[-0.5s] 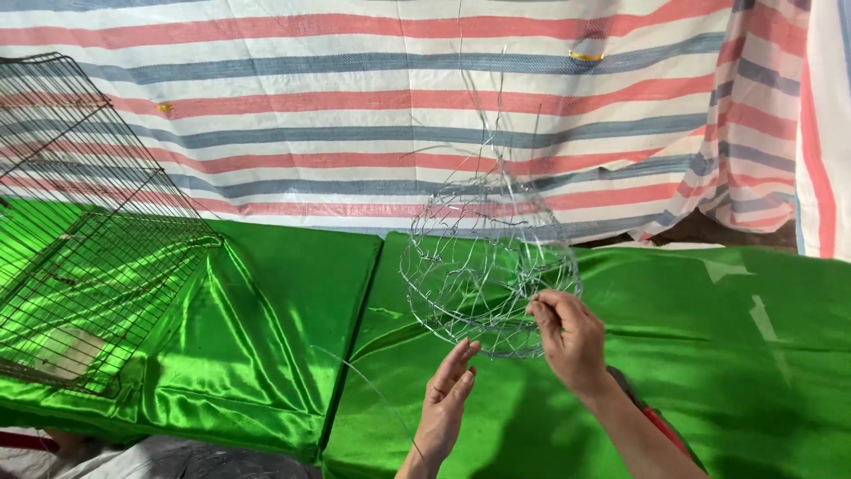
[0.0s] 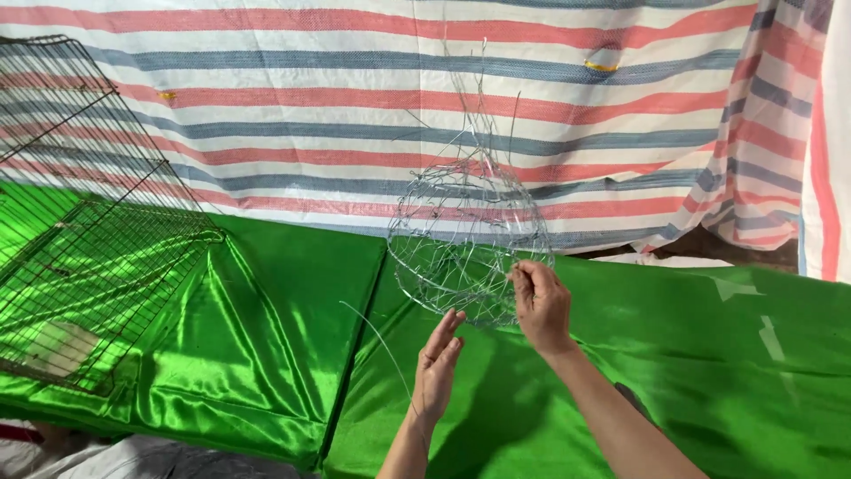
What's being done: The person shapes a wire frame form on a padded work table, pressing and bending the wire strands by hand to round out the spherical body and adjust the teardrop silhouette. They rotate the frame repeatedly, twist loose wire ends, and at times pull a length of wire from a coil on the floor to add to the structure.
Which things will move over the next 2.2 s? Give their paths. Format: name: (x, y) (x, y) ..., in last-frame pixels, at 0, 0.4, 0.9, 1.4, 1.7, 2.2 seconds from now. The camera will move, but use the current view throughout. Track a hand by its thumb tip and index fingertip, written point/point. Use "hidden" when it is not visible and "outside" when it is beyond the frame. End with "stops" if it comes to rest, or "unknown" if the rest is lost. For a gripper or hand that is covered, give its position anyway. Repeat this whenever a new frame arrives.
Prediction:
teardrop-shaped silver wire frame: (471, 242) (481, 248) (432, 236) (509, 260) (603, 322) (589, 345)
left hand: (459, 342)/(453, 310) (454, 348)/(446, 314) (421, 329)/(416, 304) (471, 367)/(465, 330) (530, 421)/(522, 370) (524, 429)/(518, 389)
right hand: (517, 273)/(517, 272) (522, 287)/(521, 282) (469, 267)/(468, 267) (549, 317)/(549, 311) (642, 362)/(643, 347) (628, 392)/(632, 374)

